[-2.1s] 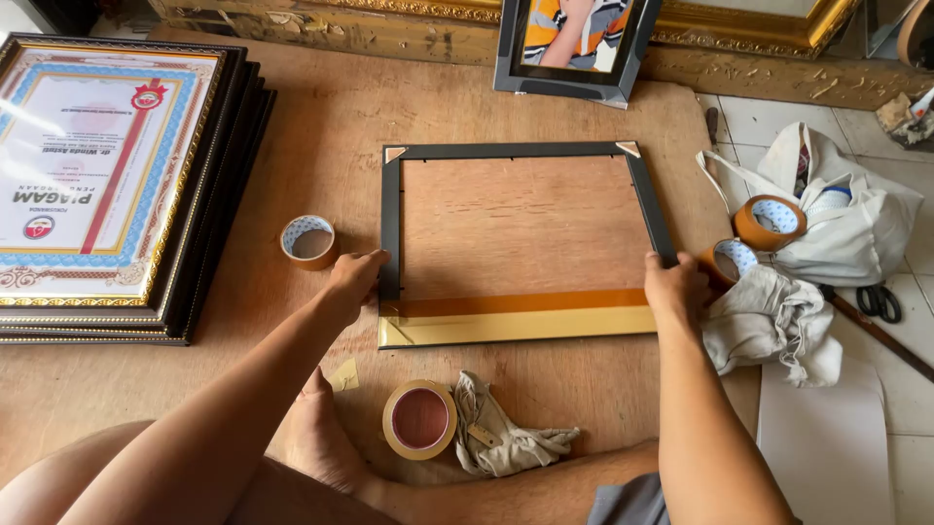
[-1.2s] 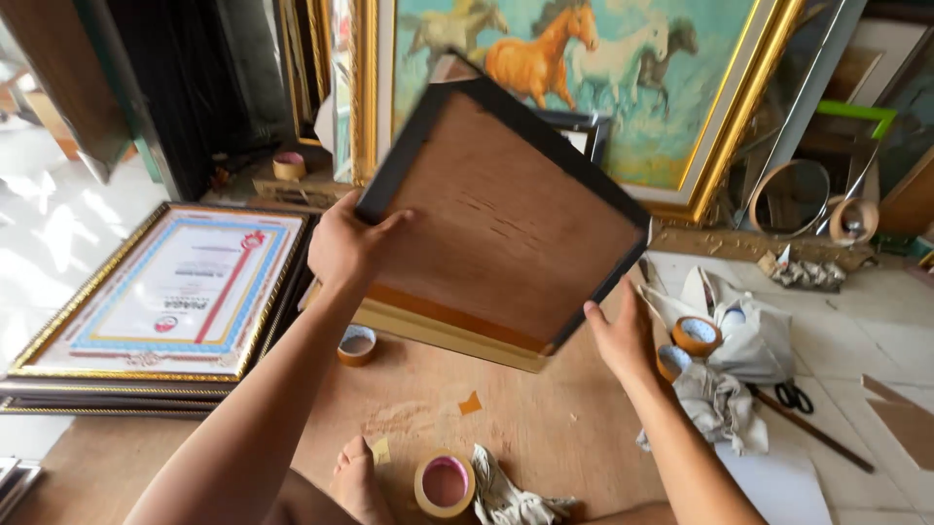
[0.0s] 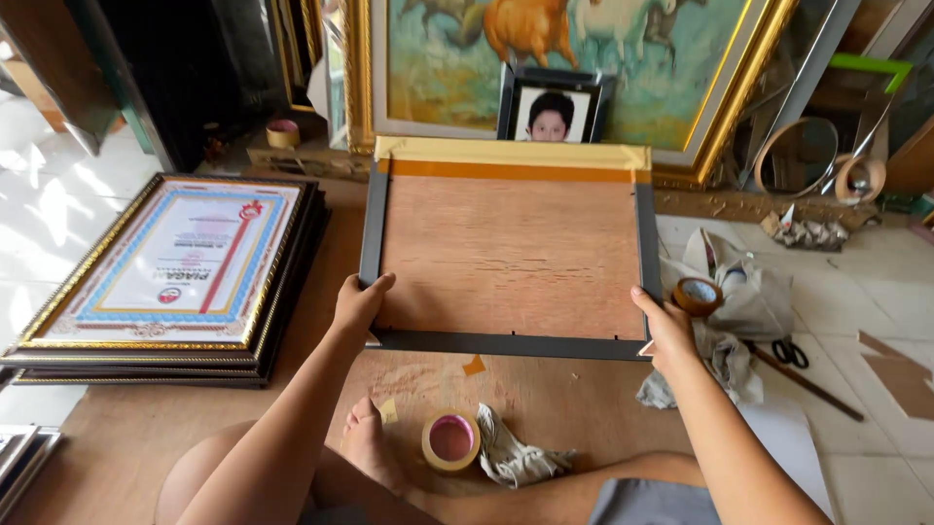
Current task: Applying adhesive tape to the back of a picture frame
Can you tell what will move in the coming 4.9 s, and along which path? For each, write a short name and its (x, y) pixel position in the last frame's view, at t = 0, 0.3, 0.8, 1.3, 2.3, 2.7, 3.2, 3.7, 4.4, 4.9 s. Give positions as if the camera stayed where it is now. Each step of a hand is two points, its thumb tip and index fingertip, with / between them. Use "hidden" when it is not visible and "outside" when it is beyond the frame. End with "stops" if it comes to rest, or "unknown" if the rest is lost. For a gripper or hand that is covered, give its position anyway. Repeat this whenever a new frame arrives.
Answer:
black picture frame with plywood back: (509, 248) (521, 284) (506, 301) stops
brown tape roll: (357, 300) (357, 300) (357, 300) (357, 300) (502, 353) (490, 366) (486, 360) (414, 333) (423, 332) (420, 337)
left hand: (395, 276)/(371, 279) (403, 297)/(392, 303) (428, 324)/(394, 324) (417, 343)/(389, 337) (483, 384)/(483, 381) (472, 393)/(475, 392) (467, 386)/(467, 383) (397, 337)/(408, 321) (425, 346)/(415, 319) (424, 355)/(417, 330)
right hand: (623, 283)/(635, 294) (623, 316)/(648, 331) (608, 327)/(622, 334) (603, 326)/(624, 326) (514, 368)/(522, 327) (502, 382)/(507, 347) (504, 360)/(506, 359) (582, 310)/(583, 315) (625, 334)/(630, 334) (615, 348)/(620, 351)

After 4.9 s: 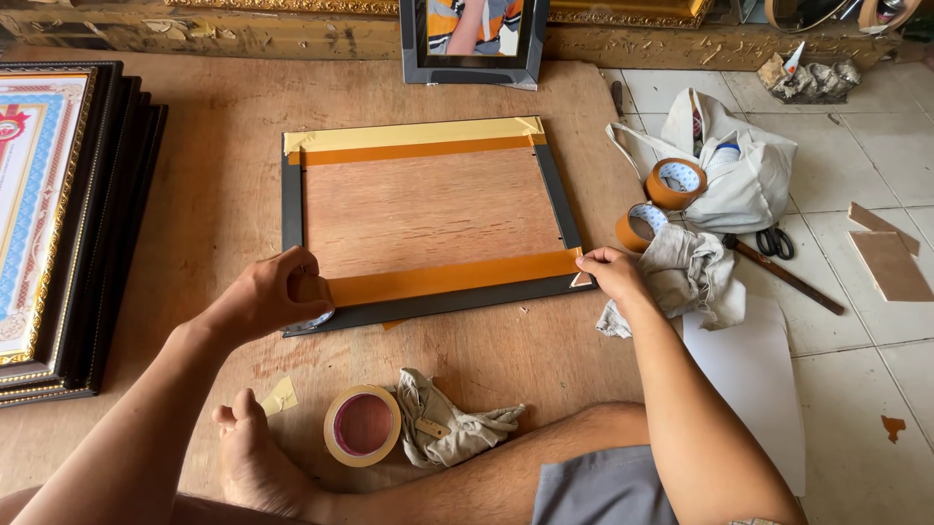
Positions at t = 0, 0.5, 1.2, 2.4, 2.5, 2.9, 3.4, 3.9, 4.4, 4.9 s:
brown tape roll: (308, 298) (315, 293) (318, 291) (318, 295) (317, 294) (316, 293) (320, 293) (318, 294) (324, 298) (332, 299)
left hand: (323, 314)/(311, 279) (333, 306)/(321, 276) (337, 311)/(322, 279) (338, 312)/(323, 280) (337, 310)/(322, 278) (334, 310)/(320, 279) (338, 312)/(324, 279) (338, 311)/(326, 280) (348, 306)/(333, 283) (350, 309)/(336, 290)

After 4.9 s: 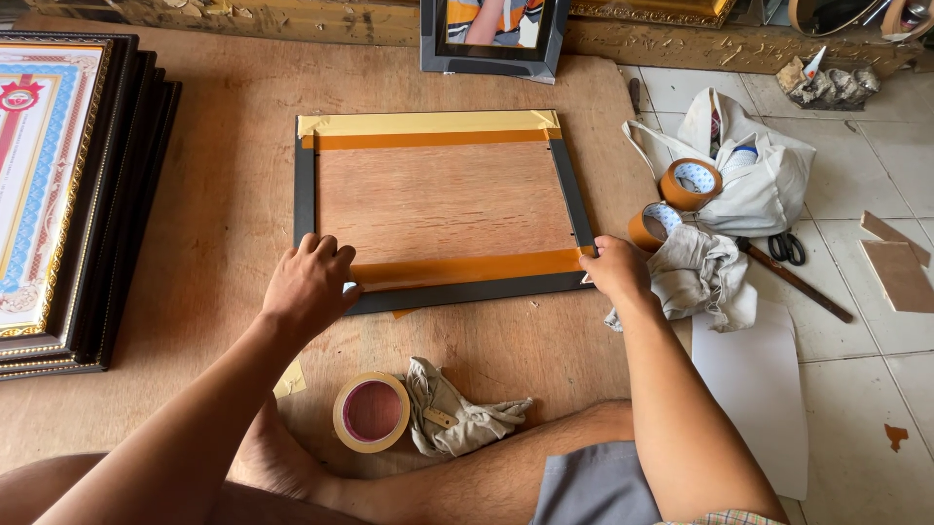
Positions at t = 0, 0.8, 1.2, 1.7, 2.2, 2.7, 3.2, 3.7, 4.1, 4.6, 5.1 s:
small off-white rag: (458, 414) (458, 414) (458, 414) (458, 414) (473, 393) (549, 322) (539, 335) (551, 328) (543, 334) (544, 319) (528, 315)
right hand: (585, 261)/(598, 245) (582, 262)/(599, 248) (550, 258)/(559, 227) (436, 365)/(427, 347) (457, 334)/(453, 331) (572, 245)/(579, 253) (521, 275)/(528, 283) (574, 276)/(581, 253) (520, 261)/(516, 258) (480, 310)/(465, 276) (462, 314)/(443, 284)

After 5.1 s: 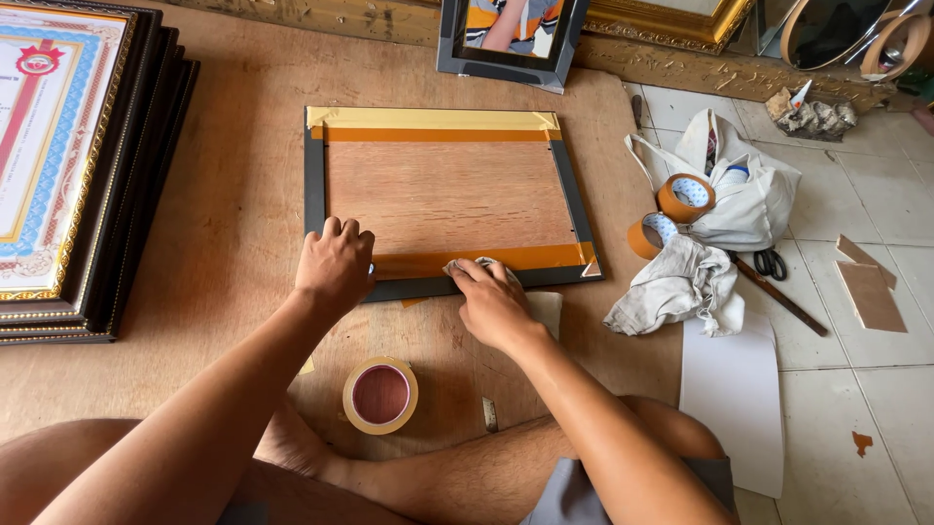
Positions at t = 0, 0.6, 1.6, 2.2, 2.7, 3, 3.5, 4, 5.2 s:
brown tape roll: (360, 265) (362, 265) (362, 265) (363, 264) (361, 265) (364, 263) (329, 248) (271, 292) (281, 284)
small off-white rag: (534, 306) (540, 307) (551, 334) (542, 314) (548, 339) (524, 319) (555, 320) stops
left hand: (368, 269)/(359, 252) (371, 271)/(360, 250) (371, 270)/(361, 250) (373, 274)/(363, 248) (370, 275)/(361, 249) (375, 270)/(364, 247) (318, 230)/(333, 211) (304, 289)/(298, 254) (293, 272)/(325, 253)
right hand: (470, 302)/(452, 273) (473, 299)/(464, 267) (538, 257)/(546, 262) (454, 311)/(457, 253) (542, 301)/(567, 261) (433, 320)/(428, 272) (472, 298)/(495, 261) (470, 298)/(494, 261) (465, 302)/(491, 265)

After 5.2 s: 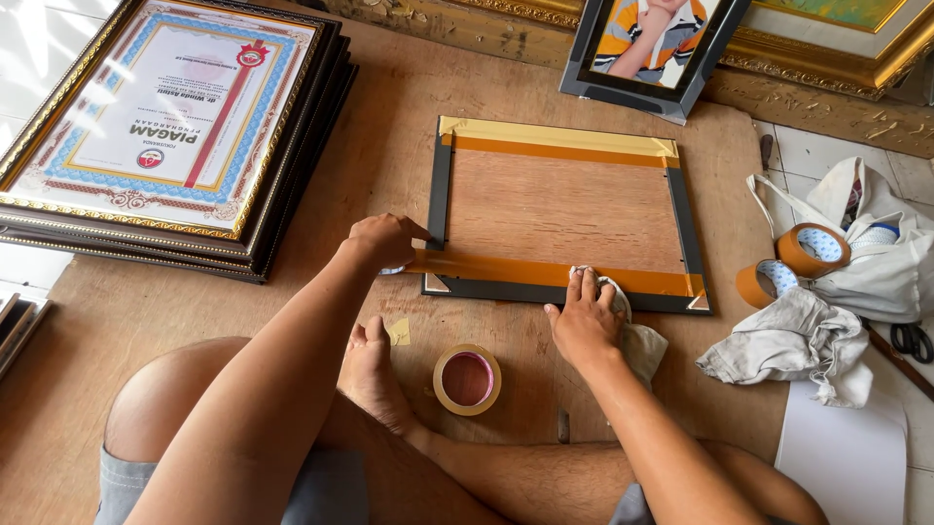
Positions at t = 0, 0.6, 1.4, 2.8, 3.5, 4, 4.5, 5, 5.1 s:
brown tape roll: (391, 261) (391, 260) (392, 260) (367, 250) (373, 252) (379, 253) (395, 268) stops
small off-white rag: (633, 337) (635, 337) (634, 336) (552, 323) (627, 354) (570, 316) (602, 345) (553, 307) (554, 306)
left hand: (404, 252)/(431, 240) (403, 250)/(432, 240) (401, 250)/(430, 242) (414, 253)/(409, 245) (430, 262)/(412, 244) (413, 259)/(419, 248) (404, 274)/(426, 246) stops
right hand: (549, 306)/(579, 275) (550, 306)/(578, 274) (550, 306)/(578, 275) (460, 296)/(444, 264) (639, 302)/(649, 268) (483, 299)/(467, 268) (628, 298)/(628, 270) (464, 291)/(444, 264) (464, 296)/(445, 265)

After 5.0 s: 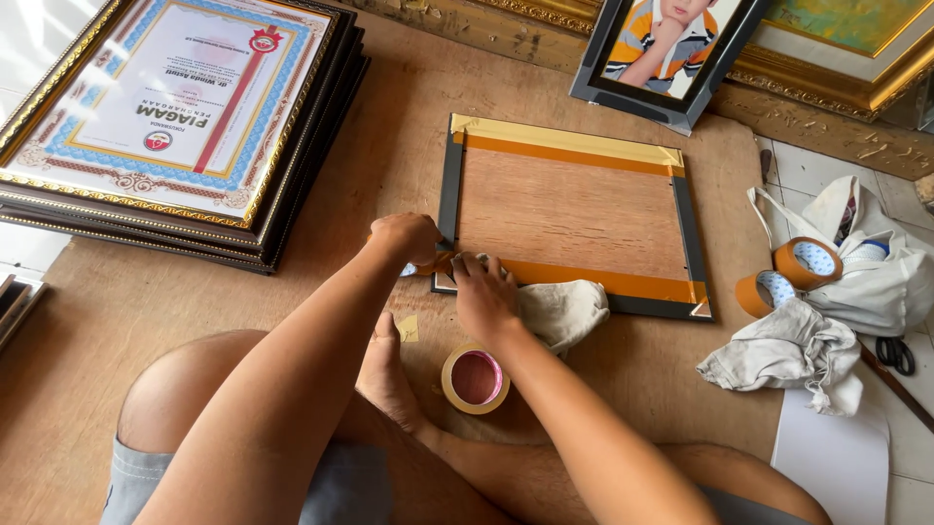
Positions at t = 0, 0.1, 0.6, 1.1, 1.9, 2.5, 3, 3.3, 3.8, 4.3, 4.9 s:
brown tape roll: (410, 262) (408, 262) (425, 248) (421, 250) (388, 242) (373, 241) (373, 240) (372, 236) (382, 241) stops
small off-white rag: (560, 311) (561, 309) (566, 308) (565, 306) (570, 310) (553, 305) (548, 305) (561, 337) (645, 339) (596, 298) (591, 298)
left hand: (417, 275)/(435, 243) (415, 274)/(432, 247) (455, 235)/(455, 211) (447, 234)/(445, 217) (426, 244)/(427, 238) (425, 253)/(416, 236) (431, 256)/(418, 234) (431, 249)/(420, 235) (416, 258)/(421, 244) (420, 258)/(430, 244) (418, 260)/(423, 248)
right hand: (473, 290)/(454, 261) (472, 295)/(454, 263) (480, 290)/(451, 262) (476, 288)/(454, 254) (485, 295)/(441, 267) (452, 283)/(425, 275) (449, 277)/(425, 261) (553, 289)/(544, 263) (639, 310)/(624, 279) (514, 289)/(489, 260) (514, 280)/(488, 255)

